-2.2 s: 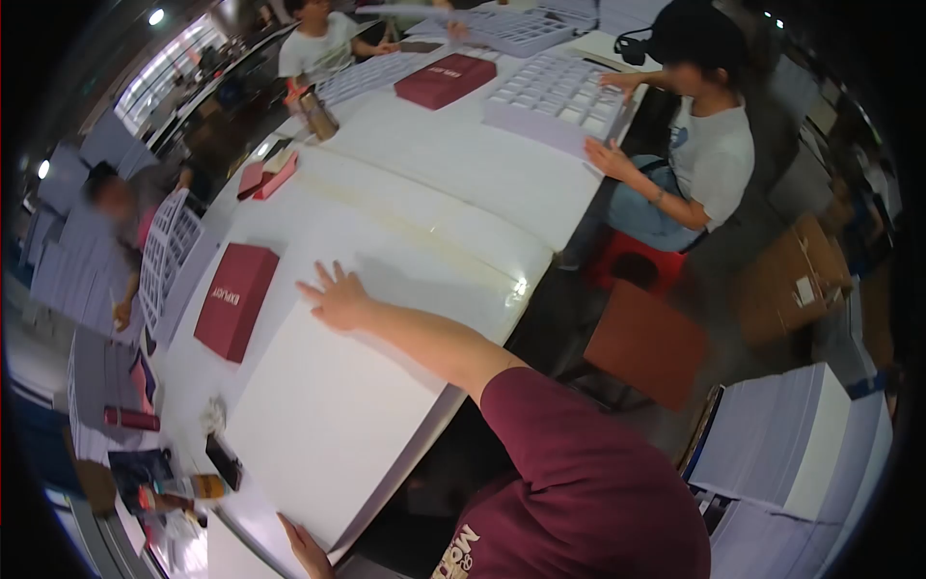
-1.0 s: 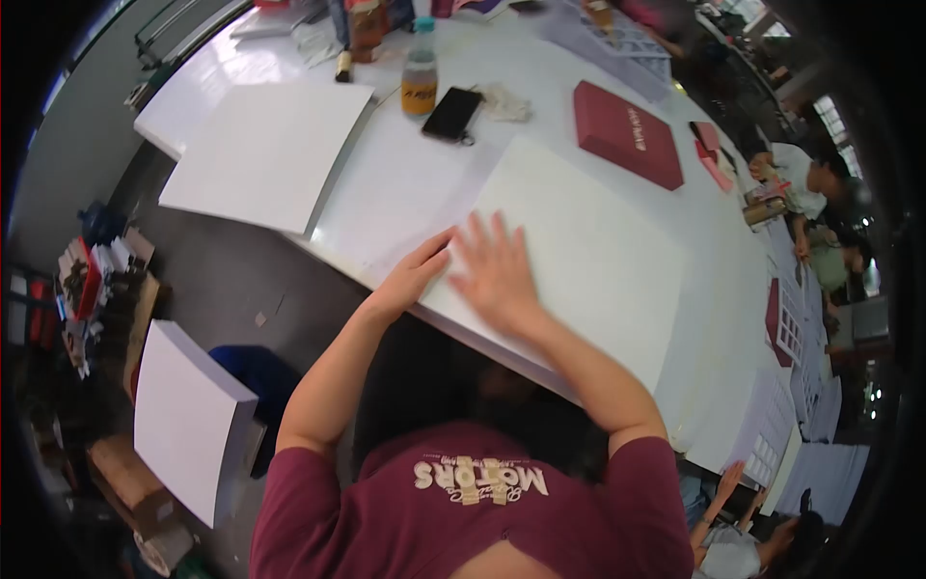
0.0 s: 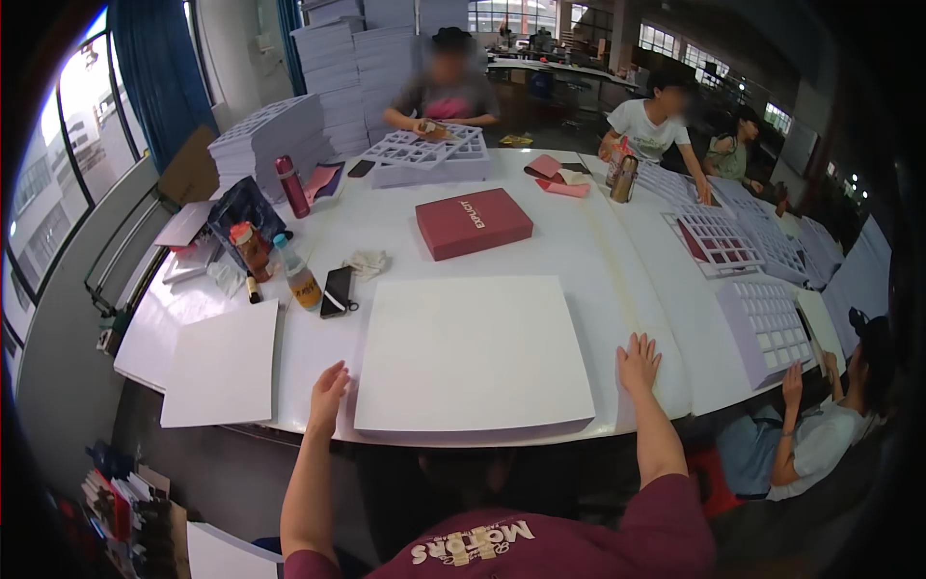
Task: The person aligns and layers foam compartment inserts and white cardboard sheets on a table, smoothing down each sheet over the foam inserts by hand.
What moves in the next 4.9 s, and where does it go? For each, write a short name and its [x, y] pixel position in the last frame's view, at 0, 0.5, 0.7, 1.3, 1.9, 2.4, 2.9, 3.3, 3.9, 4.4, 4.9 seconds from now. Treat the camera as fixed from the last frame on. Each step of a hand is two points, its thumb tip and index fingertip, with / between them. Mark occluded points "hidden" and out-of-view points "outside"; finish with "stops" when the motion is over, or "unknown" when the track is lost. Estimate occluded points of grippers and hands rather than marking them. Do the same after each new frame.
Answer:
left hand: [342, 374]/[341, 363] [333, 373]/[320, 359] [333, 373]/[319, 360] unknown

